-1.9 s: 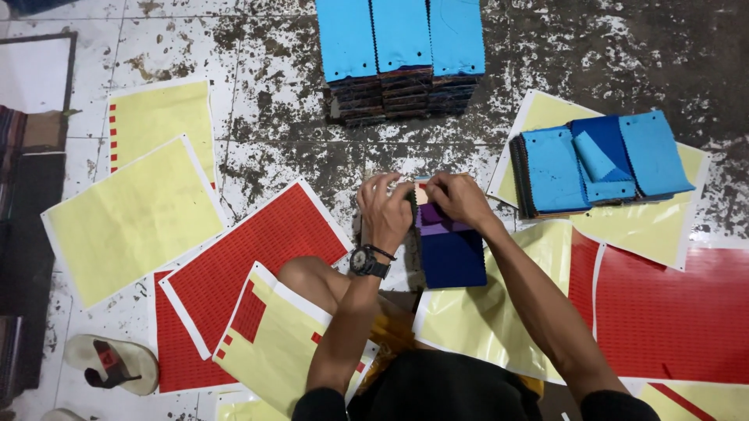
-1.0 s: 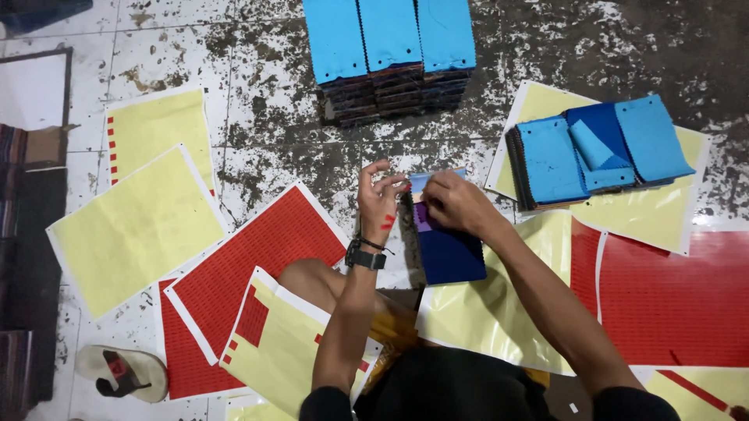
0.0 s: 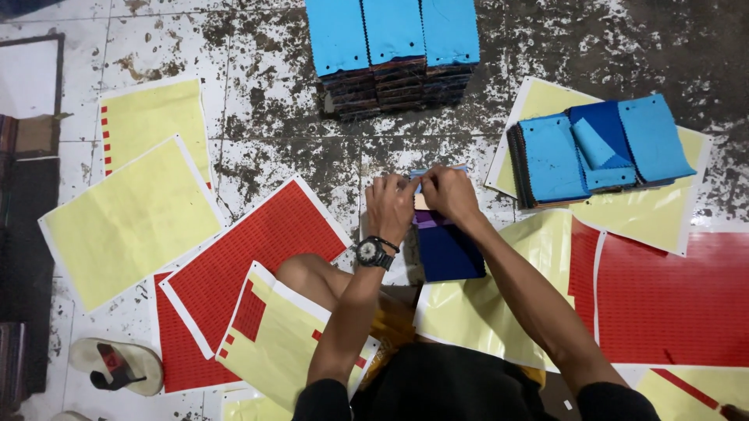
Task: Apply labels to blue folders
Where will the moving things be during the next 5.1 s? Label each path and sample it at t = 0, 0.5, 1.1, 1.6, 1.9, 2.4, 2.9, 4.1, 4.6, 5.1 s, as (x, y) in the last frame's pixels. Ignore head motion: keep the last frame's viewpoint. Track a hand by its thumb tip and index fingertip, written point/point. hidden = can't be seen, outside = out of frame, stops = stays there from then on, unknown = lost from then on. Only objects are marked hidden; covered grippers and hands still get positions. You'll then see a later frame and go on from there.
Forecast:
left hand: (406, 190)/(418, 180) (400, 191)/(412, 174) (413, 169)/(419, 159) (396, 173)/(396, 163) (411, 186)/(410, 168) (419, 184)/(409, 170) (403, 167)/(402, 161) (404, 152)/(405, 149) (403, 183)/(404, 171) (406, 185)/(406, 193)
right hand: (423, 186)/(423, 185) (431, 178)/(435, 180) (422, 205)/(420, 201) (429, 186)/(427, 186) (424, 185)/(423, 185) (428, 184)/(427, 176) (433, 182)/(436, 185) (425, 196)/(422, 194) (434, 184)/(429, 182) (440, 176)/(437, 178)

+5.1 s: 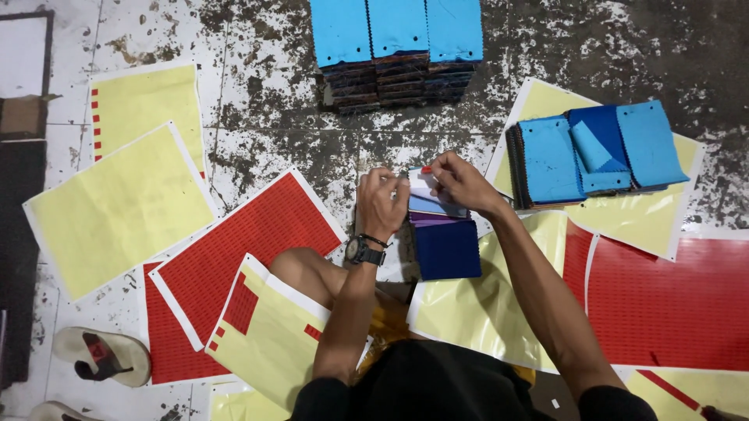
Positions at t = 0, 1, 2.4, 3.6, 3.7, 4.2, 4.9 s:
left hand: (403, 179)/(403, 187) (417, 176)/(412, 171) (397, 169)/(404, 164) (401, 154)/(405, 146) (404, 162)/(409, 156) (411, 180)/(416, 170) (413, 176)/(408, 162)
right hand: (437, 171)/(434, 173) (423, 185)/(425, 182) (440, 210)/(439, 203) (426, 204)/(424, 203) (425, 200)/(424, 198) (423, 185)/(424, 185) (433, 174)/(432, 177)

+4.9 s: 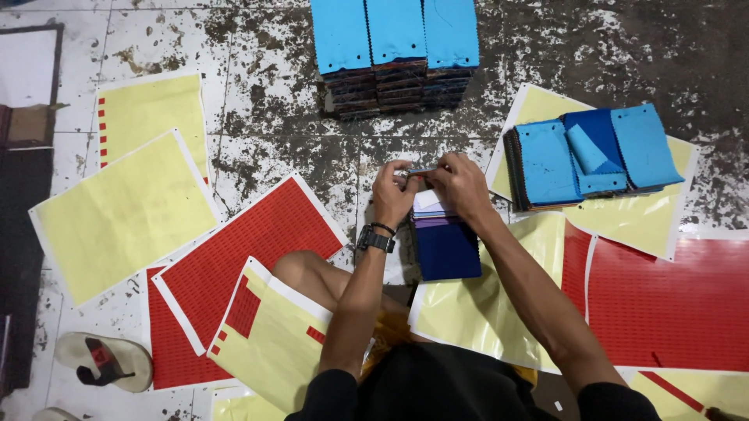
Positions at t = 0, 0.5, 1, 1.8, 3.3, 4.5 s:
yellow backing sheet with red labels: (506, 292) (506, 292) (506, 292) (506, 292) (522, 292) (524, 298)
left hand: (413, 179)/(409, 165) (415, 194)/(423, 194) (411, 189)/(419, 185) (401, 184)/(412, 190) (559, 291)/(575, 284) (558, 291)/(566, 273)
right hand: (433, 176)/(432, 180) (443, 227)/(440, 205) (442, 228)/(427, 191) (443, 188)/(432, 176) (600, 305)/(592, 283) (551, 288)/(560, 292)

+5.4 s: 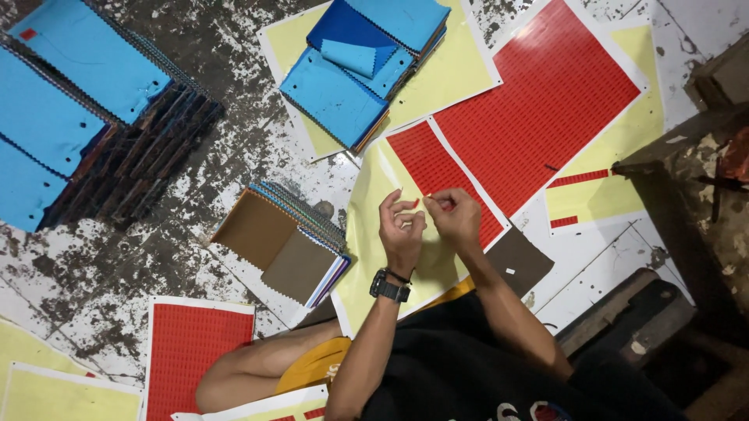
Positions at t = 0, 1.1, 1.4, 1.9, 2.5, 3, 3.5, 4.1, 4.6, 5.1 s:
left hand: (421, 214)/(397, 192) (427, 206)/(395, 178) (416, 209)/(388, 185) (381, 200)/(364, 182) (368, 206)/(359, 191) (353, 200)/(352, 188) (361, 206)/(359, 195) (335, 211)/(336, 196) (237, 255)/(263, 235) (212, 289)/(243, 271)
right hand: (425, 203)/(432, 197) (428, 218)/(428, 203) (421, 194)/(429, 185) (418, 205)/(424, 205) (416, 188)/(428, 181) (396, 229)/(404, 225) (416, 184)/(423, 178) (396, 200)/(405, 195) (298, 258)/(300, 234) (255, 271)/(255, 267)

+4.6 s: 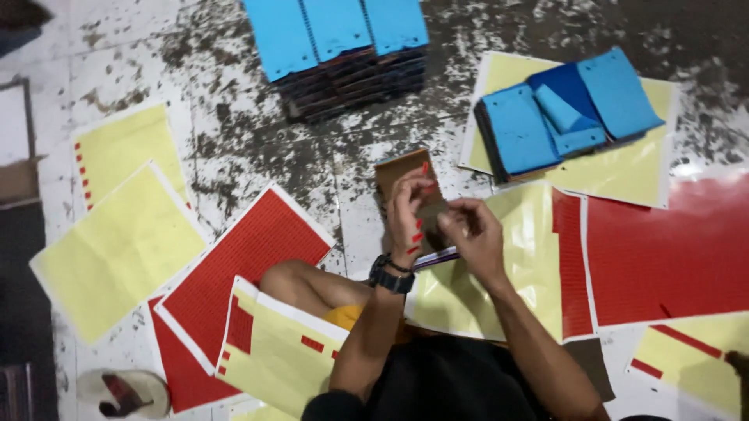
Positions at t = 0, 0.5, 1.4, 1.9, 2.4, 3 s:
left hand: (405, 184)/(429, 183) (367, 196)/(390, 200) (372, 192)/(380, 179) (372, 194)/(374, 175) (367, 194)/(362, 168) (377, 192)/(367, 162)
right hand: (442, 217)/(453, 202) (402, 206)/(403, 203) (390, 177)/(392, 174) (382, 171)/(381, 170) (396, 202)/(396, 189) (391, 181)/(391, 179)

